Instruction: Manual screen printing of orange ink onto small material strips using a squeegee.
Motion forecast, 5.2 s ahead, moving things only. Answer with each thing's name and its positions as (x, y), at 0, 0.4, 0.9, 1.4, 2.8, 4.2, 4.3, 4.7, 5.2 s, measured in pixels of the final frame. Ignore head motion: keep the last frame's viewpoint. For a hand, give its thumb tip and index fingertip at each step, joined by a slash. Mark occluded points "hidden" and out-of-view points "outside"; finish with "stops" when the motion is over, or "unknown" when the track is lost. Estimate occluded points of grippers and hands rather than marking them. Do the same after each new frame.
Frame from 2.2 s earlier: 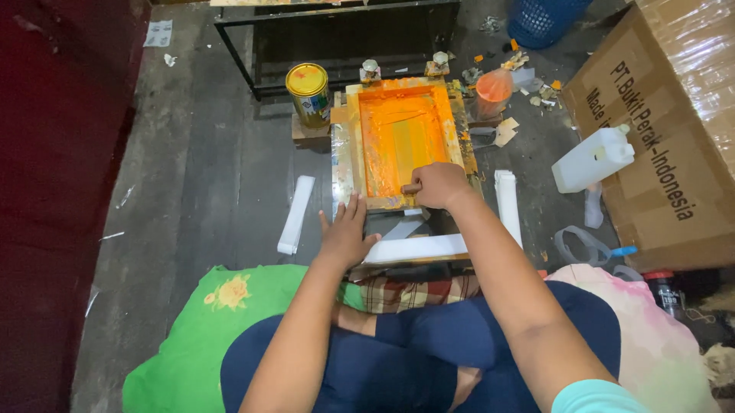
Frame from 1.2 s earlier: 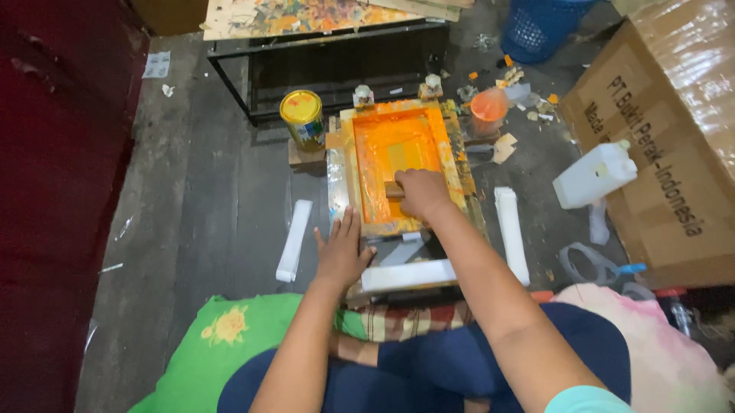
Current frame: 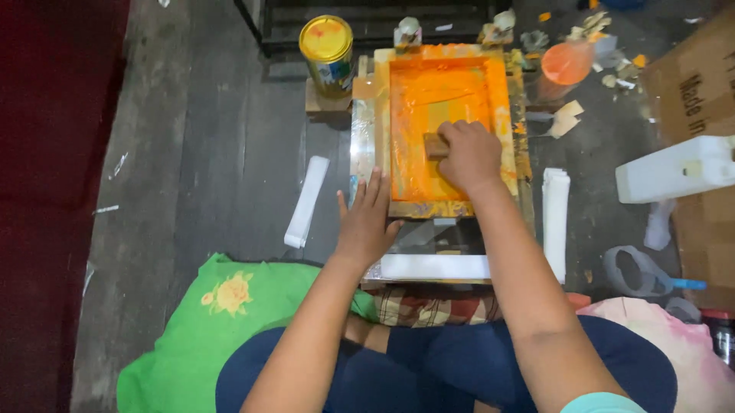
small wooden squeegee: (440, 145) (443, 157) (447, 190) (458, 150) (451, 200) (453, 198) (455, 197) (456, 185) (448, 146)
left hand: (400, 222)/(386, 174) (396, 226)/(384, 179) (399, 247)/(381, 197) (402, 236)/(383, 189) (397, 243)/(386, 197) (397, 242)/(385, 193) (398, 248)/(384, 198) (402, 245)/(384, 197) (400, 231)/(387, 180)
right hand: (457, 162)/(440, 133) (456, 174)/(441, 149) (463, 193)/(455, 198) (476, 155)/(463, 160) (461, 212)/(454, 209) (465, 199)/(464, 203) (469, 203)/(470, 209) (470, 194)/(463, 193) (462, 157)/(450, 140)

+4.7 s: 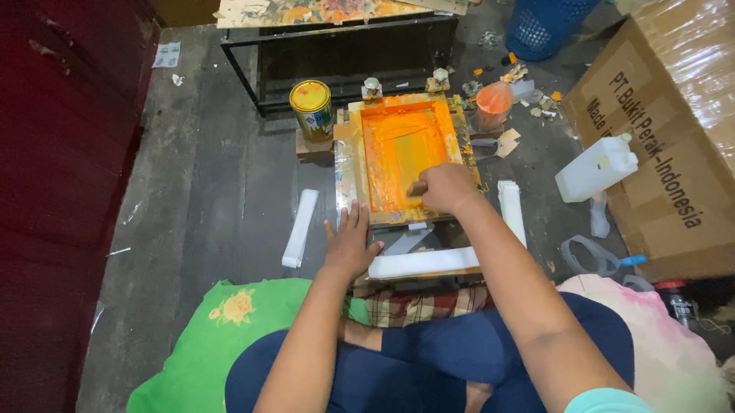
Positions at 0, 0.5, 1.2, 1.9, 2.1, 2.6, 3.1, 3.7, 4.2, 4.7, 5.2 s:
small wooden squeegee: (420, 188) (413, 165) (415, 204) (414, 157) (413, 172) (414, 176) (420, 205) (414, 158) (411, 166) (421, 202) (421, 201)
left hand: (383, 243)/(364, 206) (380, 232)/(365, 192) (381, 240)/(362, 200) (384, 240)/(367, 203) (383, 233)/(367, 195) (374, 230)/(367, 198) (382, 245)/(370, 214) (385, 236)/(373, 205) (385, 234)/(372, 197) (384, 247)/(371, 211) (385, 246)/(371, 212)
right hand: (432, 193)/(427, 195) (425, 172)/(415, 160) (430, 208)/(420, 207) (427, 159)/(420, 161) (424, 183)/(416, 167) (424, 187)/(412, 169) (432, 210)/(424, 211) (423, 168)/(416, 159) (420, 171)/(417, 166) (429, 208)/(428, 203) (431, 208)/(422, 204)

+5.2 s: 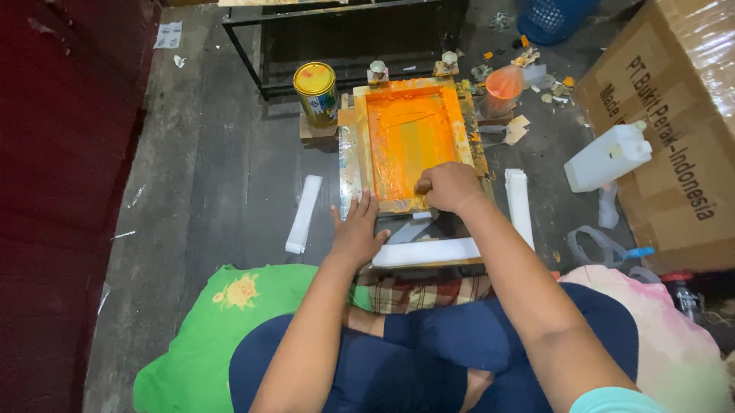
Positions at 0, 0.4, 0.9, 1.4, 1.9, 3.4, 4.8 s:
small wooden squeegee: (425, 186) (420, 149) (421, 162) (423, 191) (417, 145) (482, 189) (473, 159)
left hand: (388, 231)/(375, 196) (388, 223)/(375, 181) (385, 221)/(373, 180) (383, 229)/(370, 191) (382, 221)/(369, 185) (387, 225)/(371, 190) (434, 245)/(424, 234)
right hand: (435, 193)/(426, 189) (431, 156)/(424, 156) (429, 175)/(419, 156) (435, 202)/(422, 190) (431, 157)/(417, 140) (499, 204)/(474, 179) (458, 191)/(462, 169)

